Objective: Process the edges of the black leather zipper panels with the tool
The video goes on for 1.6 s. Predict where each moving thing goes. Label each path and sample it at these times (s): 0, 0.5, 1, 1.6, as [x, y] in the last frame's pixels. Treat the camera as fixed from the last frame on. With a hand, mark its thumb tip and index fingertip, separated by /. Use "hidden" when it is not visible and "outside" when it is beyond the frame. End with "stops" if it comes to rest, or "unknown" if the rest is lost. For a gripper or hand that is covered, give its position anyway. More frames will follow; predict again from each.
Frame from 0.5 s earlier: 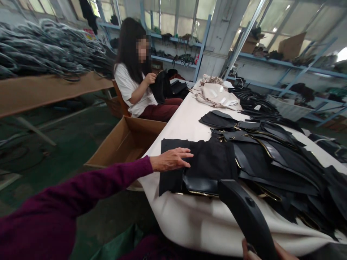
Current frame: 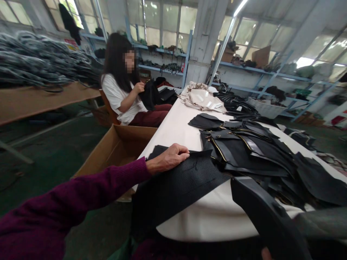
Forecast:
black curved handheld tool: hidden [230, 207] [241, 195] [236, 184]
black leather zipper panel: [176, 184] [182, 190] [187, 192] [191, 189]
left hand: [190, 156]/[187, 163] [203, 168]/[206, 168] [202, 166]/[205, 164] [203, 170]/[208, 163]

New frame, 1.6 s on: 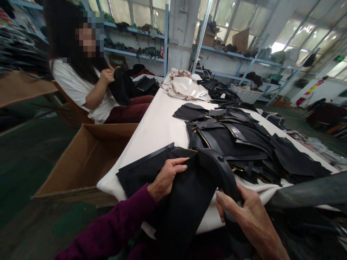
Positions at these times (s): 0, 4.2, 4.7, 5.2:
black curved handheld tool: [223, 179] hidden hidden [199, 147]
black leather zipper panel: [176, 191] [153, 161] [161, 161] [167, 167]
left hand: [189, 168]/[194, 158] [155, 127]/[154, 125] [169, 133]/[170, 133] [173, 143]/[179, 138]

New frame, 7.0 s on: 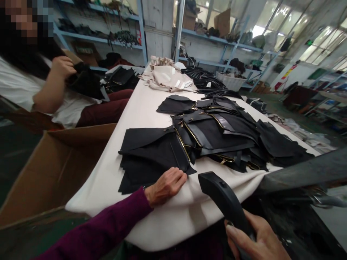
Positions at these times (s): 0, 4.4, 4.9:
black curved handheld tool: [227, 202] hidden [225, 191]
black leather zipper panel: [155, 155] [150, 193] [163, 211]
left hand: [183, 181]/[187, 178] [146, 156]/[154, 155] [164, 174]/[172, 170]

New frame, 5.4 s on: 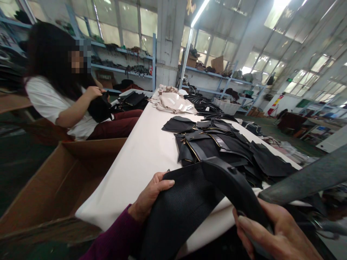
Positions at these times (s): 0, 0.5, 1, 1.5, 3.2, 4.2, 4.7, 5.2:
black curved handheld tool: [239, 191] [223, 200] [249, 190] [207, 187] [170, 175] hidden hidden [201, 227]
black leather zipper panel: [179, 209] [179, 218] [173, 202] [156, 196] [152, 216] [165, 202] [151, 189] [151, 187]
left hand: [175, 183]/[182, 180] [181, 185]/[188, 180] [171, 173]/[176, 169] [153, 164]/[161, 162] [150, 183]/[154, 171] [141, 152]/[148, 140] [121, 178]/[125, 171] [142, 201]/[132, 193]
right hand: [235, 214]/[249, 240] [223, 220]/[226, 227] [248, 209]/[261, 238] [204, 203]/[207, 209] [167, 190]/[173, 198] unknown

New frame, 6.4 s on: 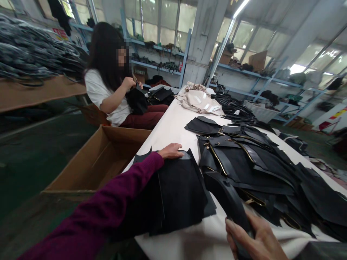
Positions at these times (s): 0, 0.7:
black curved handheld tool: [229, 202] [218, 193]
black leather zipper panel: [168, 195] [169, 212]
left hand: [183, 155]/[183, 151] [193, 172]/[192, 174]
right hand: [224, 214]/[232, 234] [213, 203]/[218, 213]

